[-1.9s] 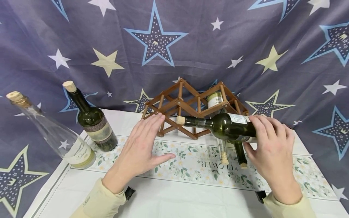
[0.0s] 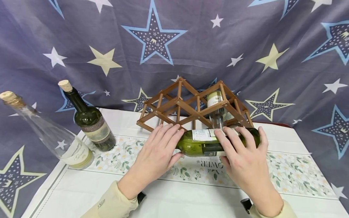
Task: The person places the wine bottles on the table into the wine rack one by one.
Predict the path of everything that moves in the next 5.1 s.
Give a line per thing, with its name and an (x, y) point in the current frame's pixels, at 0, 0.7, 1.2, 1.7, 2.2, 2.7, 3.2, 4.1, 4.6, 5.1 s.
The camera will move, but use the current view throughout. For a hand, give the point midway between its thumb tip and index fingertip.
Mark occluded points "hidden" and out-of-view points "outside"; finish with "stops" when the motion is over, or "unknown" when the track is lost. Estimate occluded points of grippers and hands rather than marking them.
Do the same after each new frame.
green wine bottle with white and blue-gray label: (204, 142) (201, 142) (197, 142) (189, 145) (182, 148) (175, 150) (171, 152) (169, 150) (170, 150) (172, 149)
left hand: (179, 141) (175, 138) (172, 139) (163, 143) (156, 148) (150, 153) (147, 157) (146, 159) (149, 161) (152, 163)
right hand: (216, 141) (216, 141) (213, 142) (209, 144) (208, 144) (210, 143) (217, 139) (231, 140) (235, 140) (236, 140)

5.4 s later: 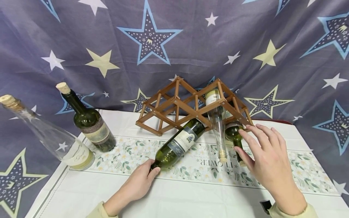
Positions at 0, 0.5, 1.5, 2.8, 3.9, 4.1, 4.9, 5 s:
green wine bottle with white and blue-gray label: (174, 150) (178, 151) (184, 153) (193, 151) (195, 145) (195, 144) (195, 140) (195, 139)
left hand: (155, 165) (161, 171) (170, 179) (186, 182) (192, 174) (192, 173) (191, 169) (192, 168)
right hand: (233, 138) (234, 138) (239, 136) (246, 135) stops

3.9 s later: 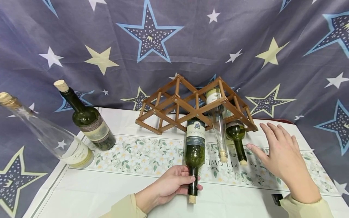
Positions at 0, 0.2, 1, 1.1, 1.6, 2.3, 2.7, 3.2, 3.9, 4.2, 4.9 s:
green wine bottle with white and blue-gray label: (195, 144) (195, 143) (195, 139) (195, 138) (196, 136) (195, 133) (196, 131) (195, 129) (195, 126) (196, 125) (196, 122)
left hand: (192, 174) (192, 173) (191, 168) (192, 168) (192, 165) (193, 161) (193, 159) (193, 156) (194, 151) (194, 149) (194, 145)

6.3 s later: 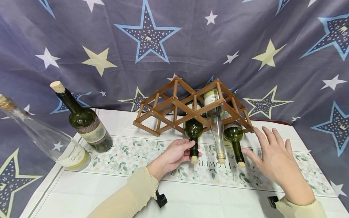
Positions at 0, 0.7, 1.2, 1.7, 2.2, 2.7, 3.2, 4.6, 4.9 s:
left hand: (191, 142) (184, 142) (175, 138) (167, 131) (158, 128) (146, 121) (126, 114) (82, 109) (80, 109)

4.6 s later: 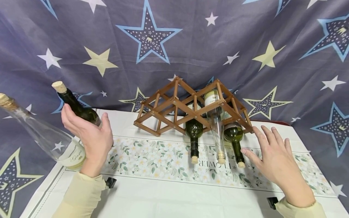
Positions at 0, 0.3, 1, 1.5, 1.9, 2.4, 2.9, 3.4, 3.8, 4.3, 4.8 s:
dark green wine bottle with cream and brown label: (86, 119) (86, 119) (86, 119) (86, 120) (88, 120) (89, 118) (93, 118) (96, 118) (100, 118) (104, 119) (112, 120)
left hand: (83, 109) (81, 109) (81, 113) (82, 113) (84, 113) (84, 112) (85, 110) (89, 110) (91, 110) (95, 110) (104, 110)

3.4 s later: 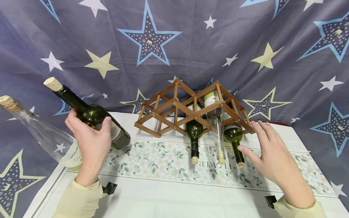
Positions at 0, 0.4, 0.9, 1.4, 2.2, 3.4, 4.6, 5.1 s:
dark green wine bottle with cream and brown label: (98, 119) (101, 119) (106, 120) (114, 120) (131, 122) (151, 126) (162, 130) (163, 130)
left hand: (90, 111) (93, 111) (97, 111) (105, 111) (120, 112) (138, 118) (150, 123) (151, 123)

